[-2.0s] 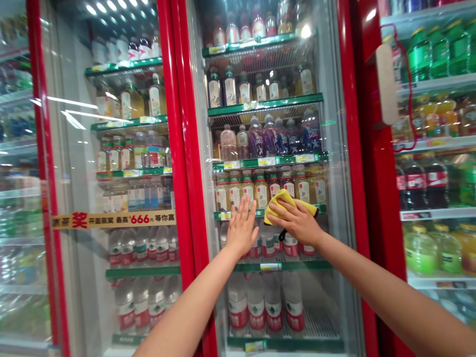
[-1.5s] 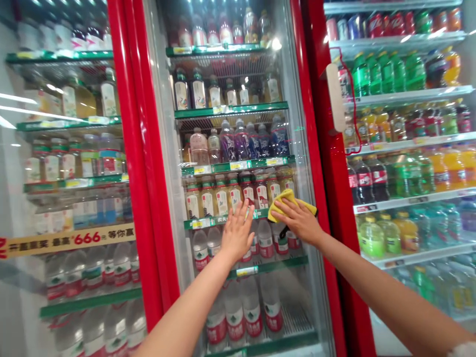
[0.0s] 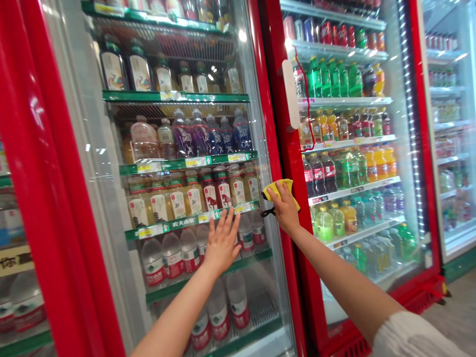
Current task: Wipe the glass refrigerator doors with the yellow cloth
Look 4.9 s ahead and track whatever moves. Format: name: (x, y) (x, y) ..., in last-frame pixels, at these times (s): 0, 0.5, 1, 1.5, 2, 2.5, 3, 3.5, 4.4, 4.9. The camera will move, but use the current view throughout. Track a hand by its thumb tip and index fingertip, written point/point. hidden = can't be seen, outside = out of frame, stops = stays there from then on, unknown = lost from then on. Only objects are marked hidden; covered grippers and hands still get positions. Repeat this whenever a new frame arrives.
yellow cleaning cloth: (281, 194) (279, 208) (262, 212) (244, 219) (238, 224) (236, 235) (207, 245) (185, 256) (148, 277) (115, 239)
left hand: (241, 245)/(240, 215) (240, 251)/(240, 220) (219, 256)/(215, 223) (200, 262)/(194, 227) (207, 270)/(195, 230) (210, 272)/(195, 233) (165, 296)/(164, 257) (120, 315)/(131, 273) (102, 331)/(85, 288) (97, 308)/(74, 269)
right hand: (277, 205)/(268, 191) (273, 222)/(261, 210) (255, 224)/(244, 214) (238, 232)/(223, 225) (231, 240)/(218, 235) (228, 248)/(214, 241) (200, 258)/(184, 252) (177, 268)/(158, 268) (126, 295)/(113, 297) (95, 253)/(84, 251)

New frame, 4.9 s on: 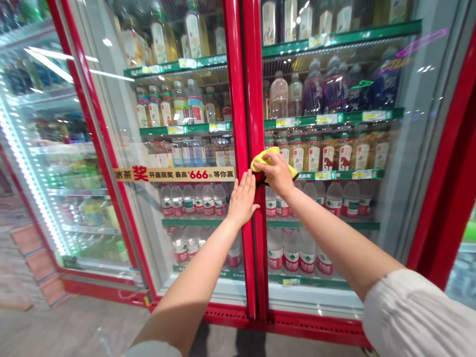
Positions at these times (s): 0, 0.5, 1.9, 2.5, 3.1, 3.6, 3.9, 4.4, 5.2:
yellow cleaning cloth: (272, 164) (274, 201) (303, 197) (316, 194) (338, 206) (353, 210) (371, 201) (380, 205) (425, 212)
left hand: (258, 205)/(255, 175) (260, 224)/(253, 199) (269, 236)/(270, 212) (289, 227)/(290, 202) (302, 225)/(307, 200) (314, 229)/(320, 204) (325, 228)/(332, 204) (345, 230)/(358, 205) (370, 237)/(386, 216)
right hand: (263, 169)/(254, 168) (265, 208)/(254, 205) (293, 212)/(280, 204) (308, 206)/(296, 196) (332, 217)/(317, 210) (347, 221)/(333, 210) (361, 211)/(354, 195) (373, 216)/(360, 203) (413, 224)/(410, 206)

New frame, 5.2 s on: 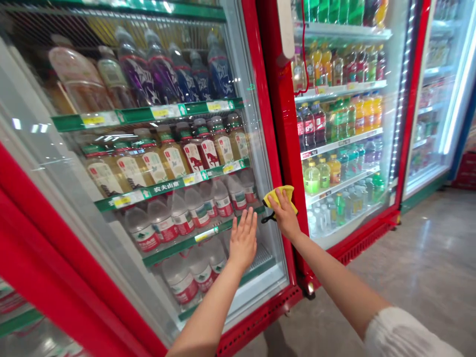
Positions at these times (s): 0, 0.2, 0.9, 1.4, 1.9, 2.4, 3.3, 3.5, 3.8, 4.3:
yellow cleaning cloth: (280, 198) (282, 206) (280, 204) (271, 218) (252, 235) (240, 244) (219, 259) (214, 255) (197, 275) (179, 282)
left hand: (252, 238)/(256, 213) (251, 242)/(255, 219) (253, 242)/(255, 222) (243, 251)/(243, 228) (222, 268)/(223, 244) (202, 281)/(208, 255) (169, 307)/(180, 276) (155, 317)/(167, 284) (139, 334)/(150, 296) (122, 351)/(120, 314)
right hand: (278, 210)/(269, 198) (282, 217)/(273, 205) (276, 217)/(270, 203) (267, 230)/(261, 217) (256, 247)/(240, 237) (240, 255)/(223, 248) (216, 270)/(196, 267) (208, 267)/(190, 265) (191, 288)/(170, 290) (166, 301)/(151, 305)

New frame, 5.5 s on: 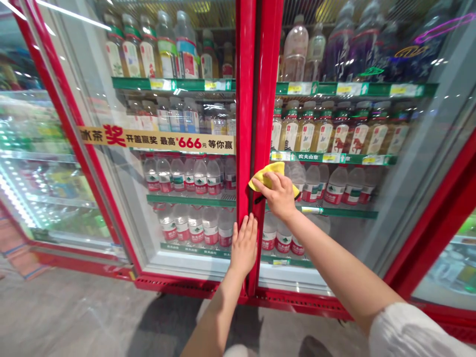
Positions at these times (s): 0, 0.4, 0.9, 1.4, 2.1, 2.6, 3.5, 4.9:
yellow cleaning cloth: (273, 179) (273, 217) (274, 238) (281, 215) (296, 233) (324, 228) (346, 224) (345, 232)
left hand: (252, 241)/(256, 220) (251, 255)/(253, 235) (251, 258)/(253, 243) (256, 257)/(255, 243) (266, 246)/(265, 232) (282, 243)/(283, 227) (302, 241)/(309, 224) (319, 243)/(336, 229)
right hand: (265, 188)/(253, 181) (266, 228)/(253, 224) (267, 250)/(255, 246) (269, 230)/(260, 222) (287, 239)/(277, 234) (313, 235)/(305, 229) (341, 236)/(336, 223) (341, 242)/(336, 231)

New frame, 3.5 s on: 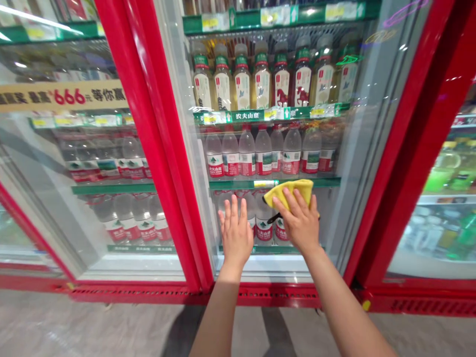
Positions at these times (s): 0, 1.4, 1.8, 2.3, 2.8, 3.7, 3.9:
yellow cleaning cloth: (292, 195) (295, 206) (324, 199) (343, 212) (359, 212) (367, 239) (366, 215)
left hand: (245, 223)/(244, 199) (262, 223)/(272, 200) (274, 223)/(285, 201) (292, 226)/(307, 205) (308, 231)/(329, 212) (308, 242)/(330, 224) (301, 241)/(322, 223)
right hand: (290, 212)/(277, 195) (293, 219)/(281, 206) (308, 210)/(308, 190) (334, 219)/(334, 200) (350, 223)/(348, 201) (350, 240)/(368, 225) (342, 222)/(355, 204)

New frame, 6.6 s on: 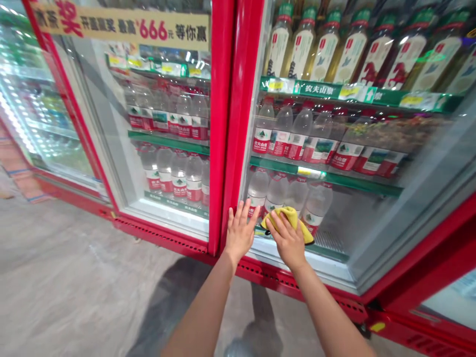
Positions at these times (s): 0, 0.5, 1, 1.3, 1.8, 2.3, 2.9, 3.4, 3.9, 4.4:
yellow cleaning cloth: (287, 223) (273, 213) (260, 214) (258, 191) (255, 201) (245, 192) (244, 203) (255, 206) (260, 216) (290, 223)
left hand: (250, 226)/(259, 206) (236, 227)/(243, 207) (230, 232)/(232, 211) (227, 231)/(228, 208) (225, 233)/(228, 210) (224, 234)/(224, 211) (221, 233)/(219, 215) (231, 233)/(232, 212) (230, 237)/(233, 217) (243, 236)/(250, 217)
right hand: (278, 230)/(267, 220) (263, 225)/(254, 215) (246, 222)/(238, 217) (241, 204)/(234, 198) (243, 212)/(234, 205) (233, 206)/(223, 200) (232, 213)/(221, 209) (241, 218)/(232, 210) (249, 225)/(238, 215) (280, 233)/(270, 222)

